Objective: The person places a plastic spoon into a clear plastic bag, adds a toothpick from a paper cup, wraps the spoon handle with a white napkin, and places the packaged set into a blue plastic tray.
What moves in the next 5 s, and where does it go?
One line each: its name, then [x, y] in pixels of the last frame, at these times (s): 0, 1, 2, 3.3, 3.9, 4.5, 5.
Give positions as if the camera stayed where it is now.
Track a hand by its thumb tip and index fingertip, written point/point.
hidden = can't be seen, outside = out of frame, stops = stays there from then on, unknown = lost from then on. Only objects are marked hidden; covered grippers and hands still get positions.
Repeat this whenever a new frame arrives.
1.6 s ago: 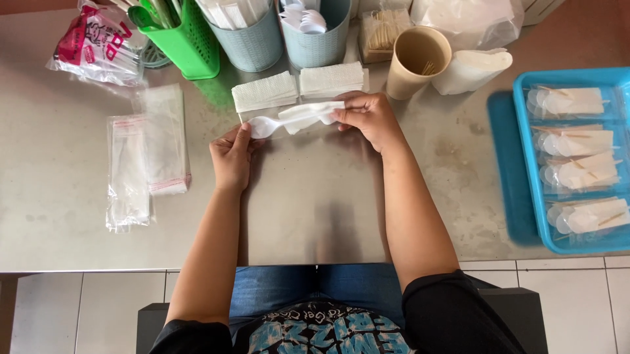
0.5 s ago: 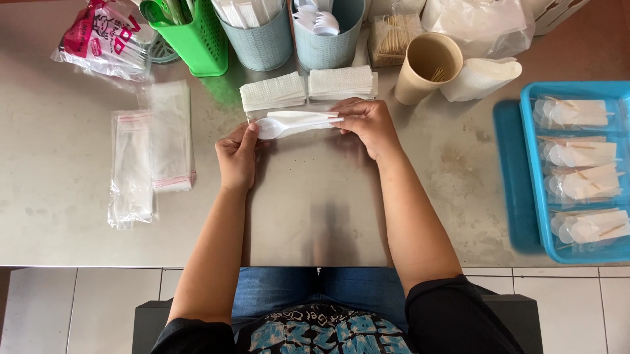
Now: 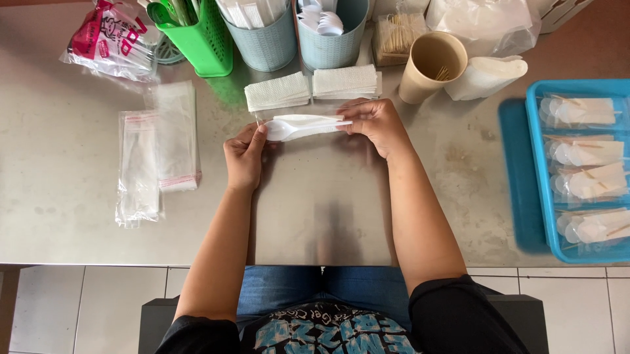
clear bag with spoon and napkin: [304, 126] [300, 123] [323, 177] [338, 196] stops
brown paper cup of toothpicks: [433, 65] [433, 65] [433, 65] [434, 66] [425, 83] [404, 86] [404, 89]
left hand: [266, 123]/[277, 136] [259, 130]/[269, 149] [311, 213]/[297, 213] [267, 148]/[264, 130] [288, 152]/[290, 142] [381, 100]/[388, 108] [377, 97]/[386, 102]
right hand: [335, 131]/[338, 115] [342, 108]/[343, 108] [326, 146]/[329, 125] [407, 93]/[449, 82] [399, 84]/[456, 57] [397, 90]/[428, 67] [397, 92]/[425, 67]

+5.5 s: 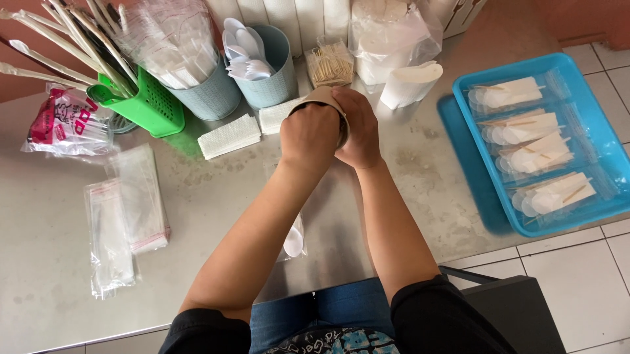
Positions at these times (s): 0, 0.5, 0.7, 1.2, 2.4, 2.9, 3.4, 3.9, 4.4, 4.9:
clear bag with spoon and napkin: [294, 237] [294, 237] [294, 237] [294, 237] [294, 237] [260, 222] [263, 207] [239, 136] [261, 130] [260, 139]
brown paper cup of toothpicks: [323, 110] [327, 115] [326, 110] [349, 89] stops
wooden toothpick: hidden [326, 112] [315, 114] [278, 138] [213, 171] [195, 171] [193, 173] [199, 173] [196, 153] [191, 124]
left hand: [316, 128]/[325, 135] [302, 128]/[305, 130] [298, 132]/[297, 133] [273, 157]/[284, 160] [218, 183]/[224, 186] [203, 182]/[205, 183] [200, 183]/[200, 183] [206, 182]/[208, 183] [192, 161]/[191, 166] [164, 124]/[173, 125]
right hand: [323, 118]/[335, 94] [321, 118]/[338, 91] [310, 118]/[335, 82] [333, 113]/[366, 86] [293, 201]/[314, 188] [271, 254]/[310, 223] [298, 224]/[313, 213] [286, 144]/[287, 139] [298, 145]/[296, 139] [293, 151]/[296, 148]

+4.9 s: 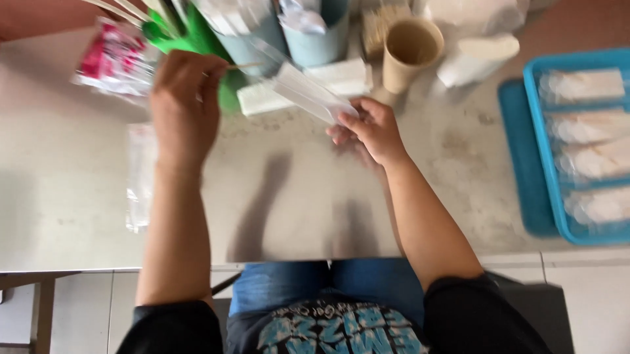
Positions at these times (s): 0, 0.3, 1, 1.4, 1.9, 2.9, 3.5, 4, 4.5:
clear bag with spoon and napkin: [311, 93] [309, 93] [309, 97] [313, 94] [333, 67] [346, 65] [336, 61] [381, 47] outside
wooden toothpick: [243, 67] [235, 57] [272, 95] [292, 96] [317, 68] [340, 82] hidden hidden hidden
left hand: [217, 63]/[224, 66] [201, 57]/[213, 60] [232, 78]/[260, 79] [266, 80]/[273, 58] unknown
right hand: [337, 114]/[339, 112] [337, 114]/[338, 112] [338, 116]/[340, 114] [342, 114]/[347, 111] [355, 102]/[356, 101] [366, 95]/[353, 99] [357, 99]/[351, 95] [410, 90]/[409, 81] [626, 207]/outside

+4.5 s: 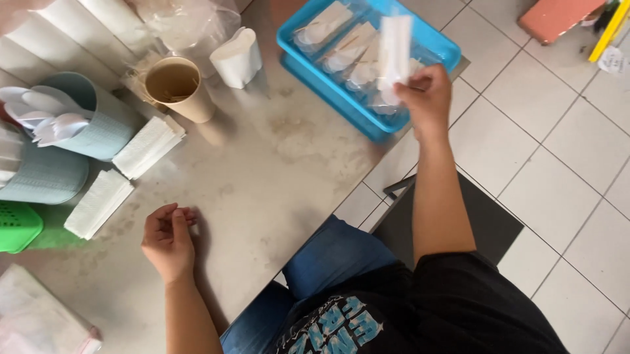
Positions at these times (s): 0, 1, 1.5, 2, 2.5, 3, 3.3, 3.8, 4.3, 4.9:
clear bag with spoon and napkin: [395, 55] [404, 82] [391, 93] stops
left hand: [174, 211]/[176, 208] [178, 217]/[179, 214] [179, 219]/[178, 213] [164, 219]/[165, 212] [159, 215]/[160, 209] [119, 254]/[111, 248] outside outside outside outside
right hand: [394, 85]/[414, 80] [399, 97]/[404, 90] [388, 78]/[387, 79] [190, 136]/[187, 137] [172, 168]/[170, 168] [177, 166]/[178, 163] [178, 166]/[181, 164] [183, 164]/[184, 162] stops

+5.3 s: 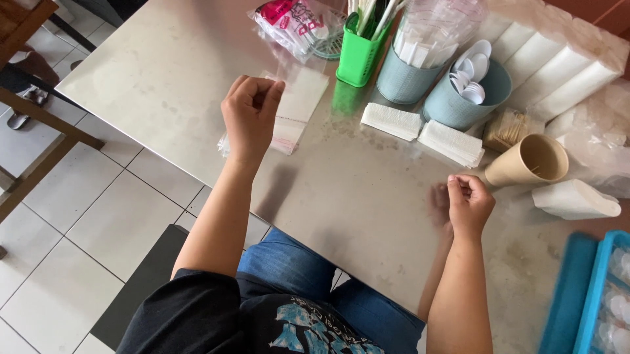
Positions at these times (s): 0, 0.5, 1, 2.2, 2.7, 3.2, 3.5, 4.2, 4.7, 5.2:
clear plastic bag: [286, 84] [384, 158] [420, 185] [410, 195] [412, 190] stops
left hand: [279, 82]/[277, 95] [382, 179]/[378, 184] [424, 234]/[418, 215] [385, 226]/[403, 192] stops
right hand: [452, 178]/[453, 178] [449, 176]/[451, 176] [419, 190]/[423, 181] [399, 220]/[412, 195] [505, 118]/[500, 120] [489, 89]/[486, 89] [478, 90]/[474, 92] [508, 63]/[506, 63] [500, 61]/[505, 56] [501, 61]/[512, 50]

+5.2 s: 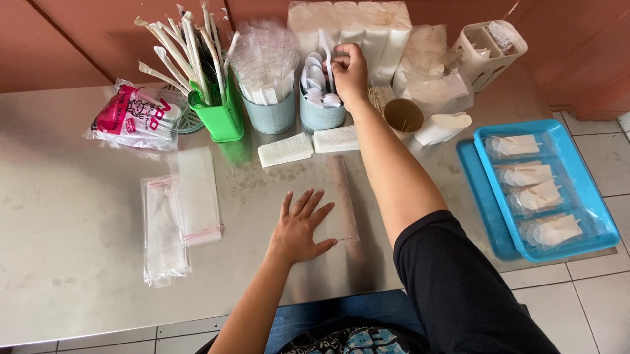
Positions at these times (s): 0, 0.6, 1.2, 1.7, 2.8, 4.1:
clear plastic bag: [338, 199] [338, 199] [338, 199] [338, 199] [338, 199] [297, 225]
white plastic spoon: [328, 54] [326, 78] [345, 65] [368, 62] [366, 262] [357, 216]
right hand: [334, 62]/[335, 51] [327, 90]/[321, 62] [341, 62]/[339, 48] [370, 41]/[370, 36] [366, 264]/[367, 279] [365, 212]/[368, 218]

